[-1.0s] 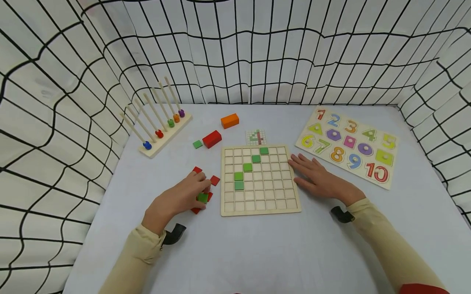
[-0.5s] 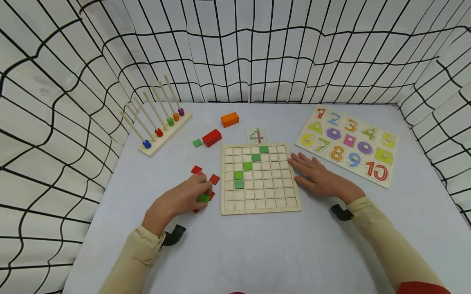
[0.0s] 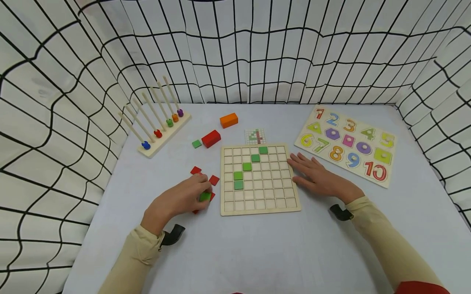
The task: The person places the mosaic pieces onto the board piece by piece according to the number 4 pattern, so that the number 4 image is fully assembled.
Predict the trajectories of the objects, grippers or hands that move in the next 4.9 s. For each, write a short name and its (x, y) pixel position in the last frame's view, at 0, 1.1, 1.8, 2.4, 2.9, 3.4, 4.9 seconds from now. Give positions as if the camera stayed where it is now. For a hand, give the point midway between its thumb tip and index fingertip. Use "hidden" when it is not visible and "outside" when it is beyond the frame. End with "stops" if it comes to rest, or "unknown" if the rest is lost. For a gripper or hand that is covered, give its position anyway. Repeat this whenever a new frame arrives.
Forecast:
light green square mosaic tile: (205, 197) (238, 183) (249, 183) stops
left hand: (200, 199) (232, 185) (243, 185) (242, 185) (241, 184) (236, 178) (196, 148)

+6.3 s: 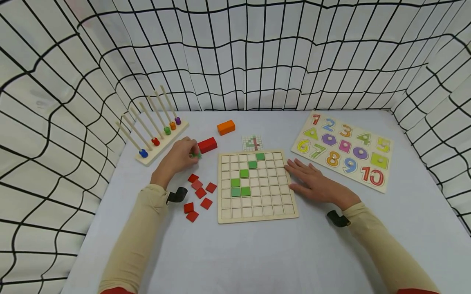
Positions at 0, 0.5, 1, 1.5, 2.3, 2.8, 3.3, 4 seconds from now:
green square mosaic tile: (193, 154) (208, 157) (229, 165) (242, 177) (255, 189) stops
left hand: (189, 157) (199, 161) (219, 168) (235, 179) (247, 192) (249, 194) (248, 194) (238, 187)

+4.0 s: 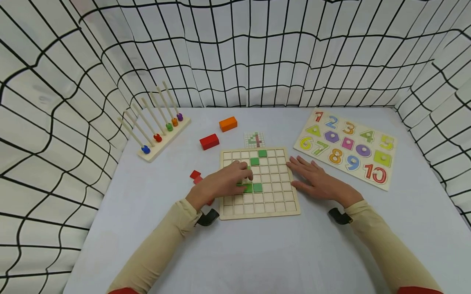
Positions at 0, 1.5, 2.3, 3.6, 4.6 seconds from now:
red square mosaic tile: (213, 183) (213, 183) (212, 180) (234, 168) (261, 160)
left hand: (240, 184) (209, 185) (207, 184) (226, 173) (253, 163)

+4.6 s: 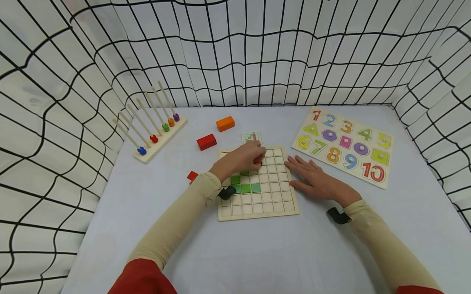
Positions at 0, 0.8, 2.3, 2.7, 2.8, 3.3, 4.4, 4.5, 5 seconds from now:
left hand: (250, 163) (256, 161) (254, 162) (247, 164) (246, 164) (237, 167) (189, 176) (185, 176) (183, 182)

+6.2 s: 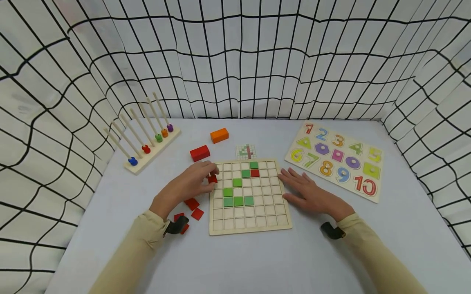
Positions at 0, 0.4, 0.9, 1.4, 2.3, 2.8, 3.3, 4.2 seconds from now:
red square mosaic tile: (212, 179) (236, 173) (250, 172) (257, 177) stops
left hand: (208, 180) (230, 174) (242, 175) (250, 180) (252, 182) (250, 182) (238, 179) (208, 187)

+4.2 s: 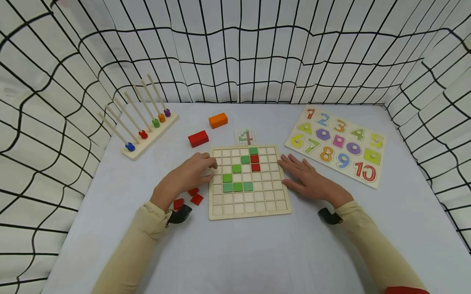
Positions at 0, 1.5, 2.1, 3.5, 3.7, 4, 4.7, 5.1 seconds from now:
red square mosaic tile: hidden (184, 180) (189, 177) (240, 174) (250, 175) (256, 178) stops
left hand: (206, 174) (181, 186) (185, 183) (234, 178) (242, 179) (248, 179) (253, 179) (252, 179)

